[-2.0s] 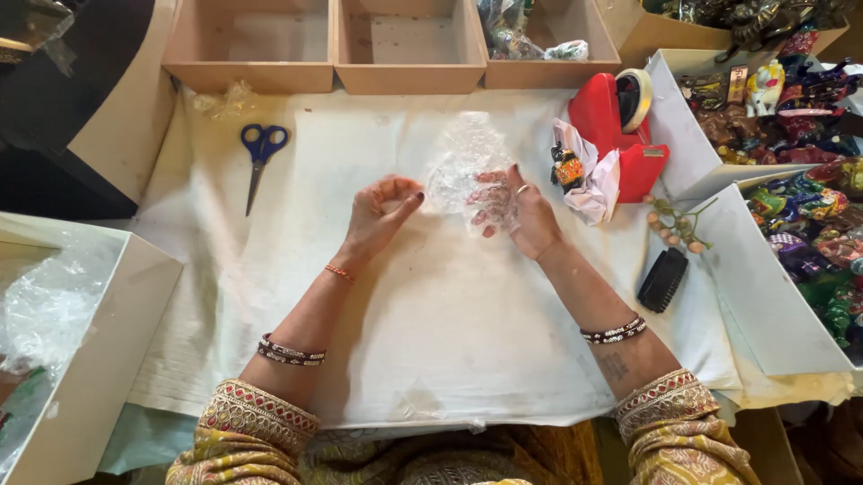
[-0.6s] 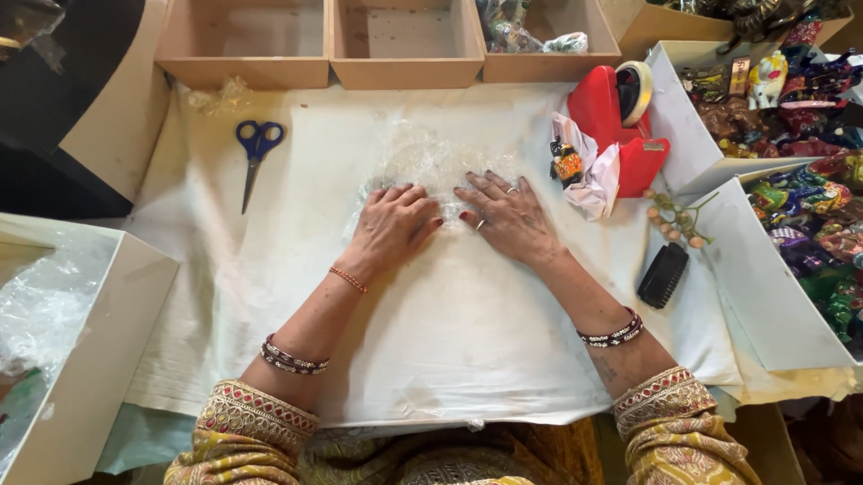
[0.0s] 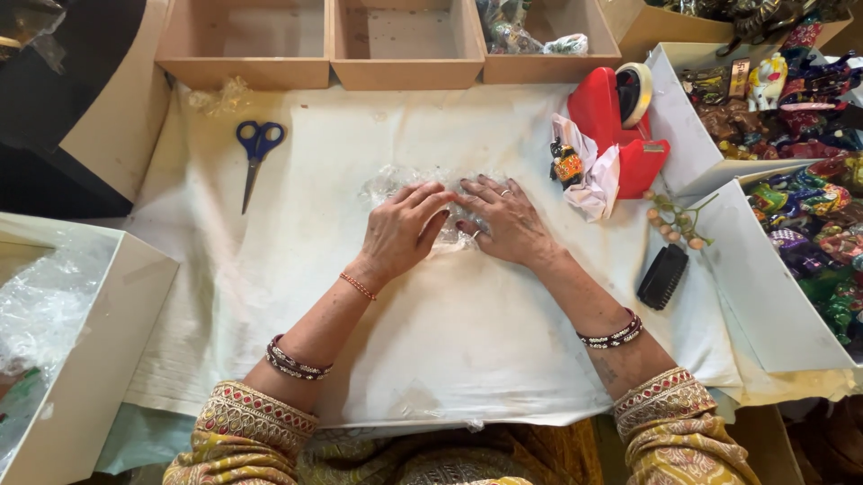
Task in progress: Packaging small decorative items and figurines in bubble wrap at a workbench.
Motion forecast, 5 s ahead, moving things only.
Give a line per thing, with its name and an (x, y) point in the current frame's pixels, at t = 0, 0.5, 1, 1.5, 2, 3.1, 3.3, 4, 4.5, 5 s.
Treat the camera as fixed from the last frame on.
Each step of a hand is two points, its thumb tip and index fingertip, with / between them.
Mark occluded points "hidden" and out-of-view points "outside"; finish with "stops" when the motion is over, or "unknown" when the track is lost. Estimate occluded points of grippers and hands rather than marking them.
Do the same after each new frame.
clear bubble wrap sheet: (434, 205) (454, 202) (455, 215) (426, 195) (427, 192) (449, 184) (449, 187) (457, 187) stops
black and orange elephant figurine: (566, 164) (561, 160) (557, 156) (494, 176) (475, 196) (471, 191) (484, 185) (465, 198) stops
left hand: (445, 213)/(452, 195) (443, 230)/(439, 197) (452, 260)/(458, 216) (414, 224)/(419, 195) (455, 241)/(431, 206) (451, 264)/(484, 248) (454, 262)/(484, 248) (461, 231)/(466, 219) (432, 231)/(432, 207) (463, 259)/(460, 253)
right hand: (462, 228)/(455, 194) (508, 174)/(515, 149) (552, 172)/(561, 141) (495, 189)/(493, 158) (474, 209)/(487, 163) (472, 203)/(488, 163) (472, 198)/(494, 158) (472, 201)/(468, 180) (480, 198)/(473, 176) (490, 185)/(485, 172)

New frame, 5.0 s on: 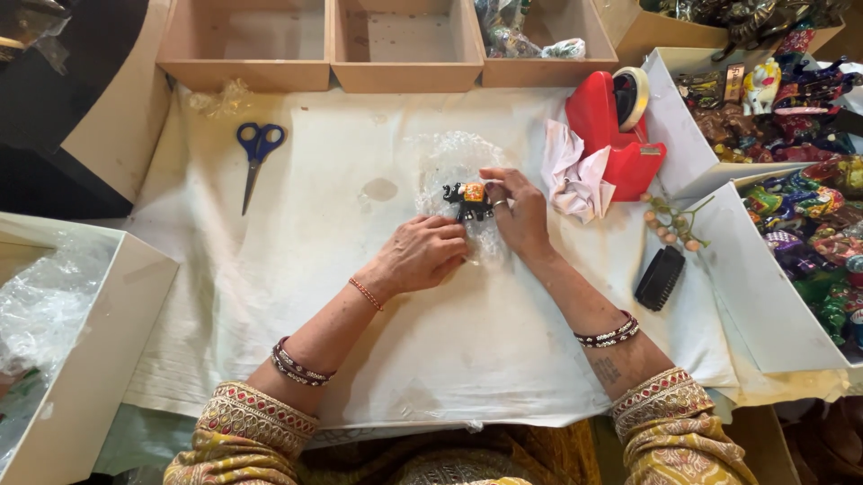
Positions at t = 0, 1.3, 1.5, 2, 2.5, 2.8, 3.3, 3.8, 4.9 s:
clear bubble wrap sheet: (456, 193) (443, 197) (440, 200) (445, 205) (447, 211) (443, 214) (436, 217) (436, 213) (458, 212)
black and orange elephant figurine: (469, 198) (464, 213) (452, 217) (457, 219) (454, 220) (446, 226) (435, 229) (438, 232) hidden
left hand: (461, 259)/(458, 253) (453, 218)/(457, 212) (437, 200)/(434, 198) (445, 213)/(440, 204) (436, 210)/(436, 182) (418, 192)/(407, 162) (417, 201)/(401, 162) (425, 188)/(415, 182) (460, 255)/(449, 254)
right hand: (489, 186)/(483, 172) (471, 199)/(462, 197) (467, 216)/(457, 203) (471, 200)/(473, 186) (480, 195)/(484, 191) (464, 221)/(454, 206) (456, 230)/(442, 214) (457, 233)/(441, 218) (461, 224)/(450, 214)

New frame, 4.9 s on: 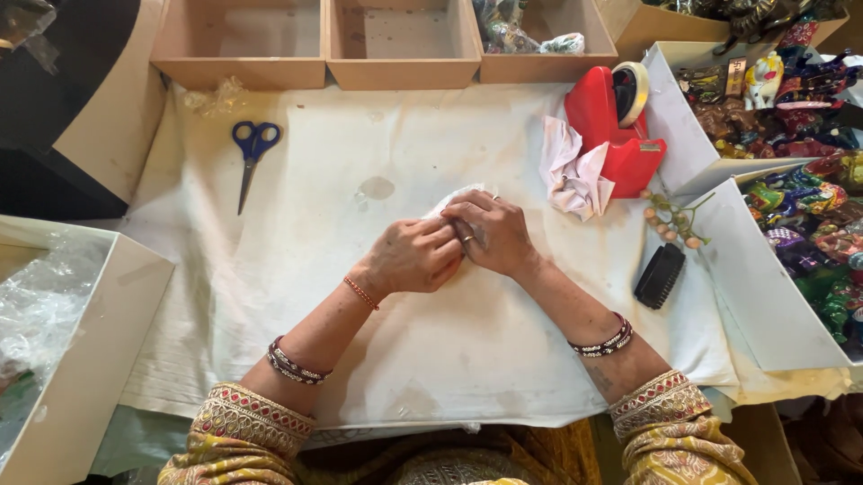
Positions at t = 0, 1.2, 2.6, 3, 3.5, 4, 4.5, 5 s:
clear bubble wrap sheet: (456, 210) (451, 222) (456, 189) (457, 191) (443, 206) (448, 211) (434, 205) (446, 195)
black and orange elephant figurine: hidden (451, 226) (443, 206) (447, 208) (442, 210) (444, 213) (433, 208) (446, 199)
left hand: (458, 254)/(447, 253) (426, 250)/(455, 219) (451, 230)/(424, 159) (458, 233)/(445, 192) (454, 225)/(449, 182) (458, 228)/(449, 194) (448, 215)/(438, 197) (432, 220)/(428, 180)
right hand: (459, 222)/(448, 212) (467, 219)/(455, 198) (487, 179)/(481, 166) (471, 198)/(463, 187) (464, 215)/(457, 198) (482, 208)/(468, 201) (462, 216)/(455, 196) (439, 228)/(455, 181)

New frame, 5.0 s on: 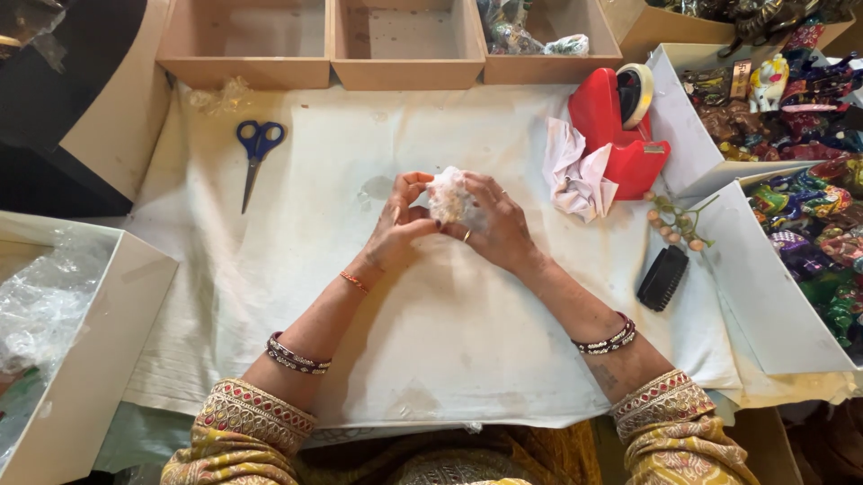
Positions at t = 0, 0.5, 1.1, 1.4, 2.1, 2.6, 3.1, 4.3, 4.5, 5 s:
left hand: (435, 222)/(431, 181) (441, 216)/(425, 192) (438, 211)/(437, 209) (443, 214)/(443, 210) (450, 218)/(452, 207) (450, 212)/(448, 177) (447, 212)/(445, 176) (450, 214)/(446, 178) (448, 212)/(445, 182) (433, 200)/(435, 174)
right hand: (441, 229)/(458, 182) (449, 228)/(455, 196) (469, 202)/(470, 179) (460, 203)/(467, 170) (462, 207)/(462, 177) (469, 199)/(472, 170) (461, 204)/(458, 182) (456, 214)/(464, 180) (456, 217)/(465, 182) (544, 154)/(544, 147)

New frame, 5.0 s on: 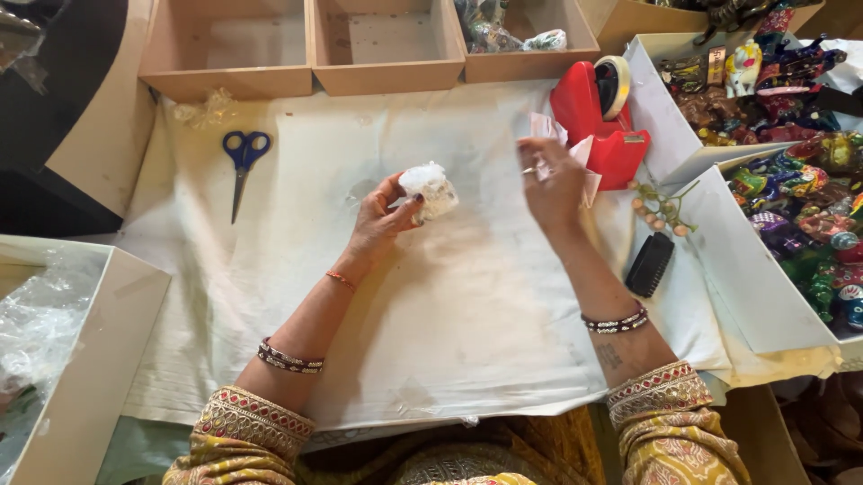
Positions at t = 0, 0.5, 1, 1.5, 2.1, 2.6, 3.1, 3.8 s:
clear bubble wrap sheet: (427, 191) (439, 201) stops
black and orange elephant figurine: (427, 193) (439, 202) stops
strip of clear tape: hidden hidden (621, 124) (625, 125) (624, 138) (624, 148) (634, 155) (439, 211)
left hand: (417, 198)/(417, 172) (431, 213)/(430, 182) stops
right hand: (524, 148)/(523, 141) (641, 122)/(647, 120) (627, 117)/(618, 130) (627, 123)/(628, 126) (627, 138)/(630, 143) (624, 153)/(630, 160) (638, 171)/(634, 162) (441, 210)/(443, 218)

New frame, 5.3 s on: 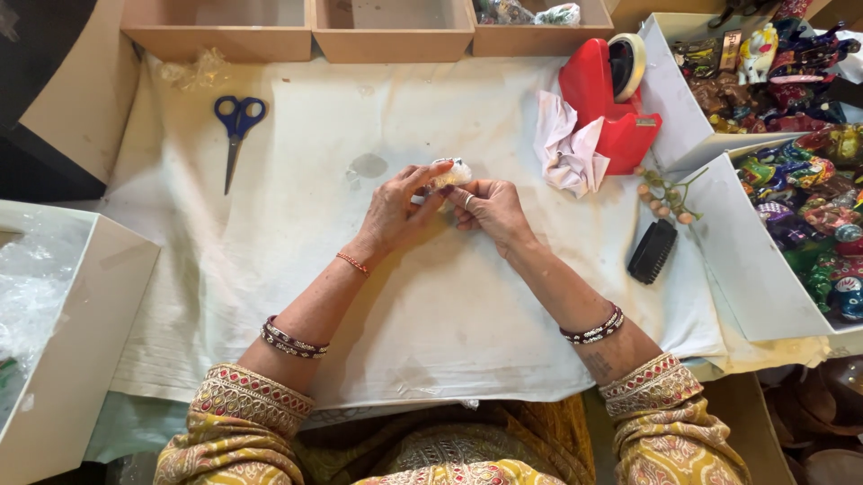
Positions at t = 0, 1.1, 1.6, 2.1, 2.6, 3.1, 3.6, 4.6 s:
clear bubble wrap sheet: (449, 176) (445, 182) (442, 171) (453, 176) (435, 166) (442, 170) (479, 148) outside
black and orange elephant figurine: (448, 179) (443, 183) (442, 175) (453, 177) (435, 168) (442, 172) (478, 149) outside
left hand: (442, 193)/(450, 161) (435, 191)/(443, 163) (432, 178)/(422, 147) (440, 194)/(429, 143) (422, 170)/(429, 159) (432, 175)/(436, 165) (448, 205)/(451, 178) (447, 214)/(453, 199)
right hand: (452, 188)/(452, 201) (440, 204)/(462, 208) (438, 206)/(452, 168) (451, 195)/(458, 152) (462, 187)/(464, 155) (459, 185)/(454, 166) (490, 157)/(492, 154) (548, 14)/(550, 7)

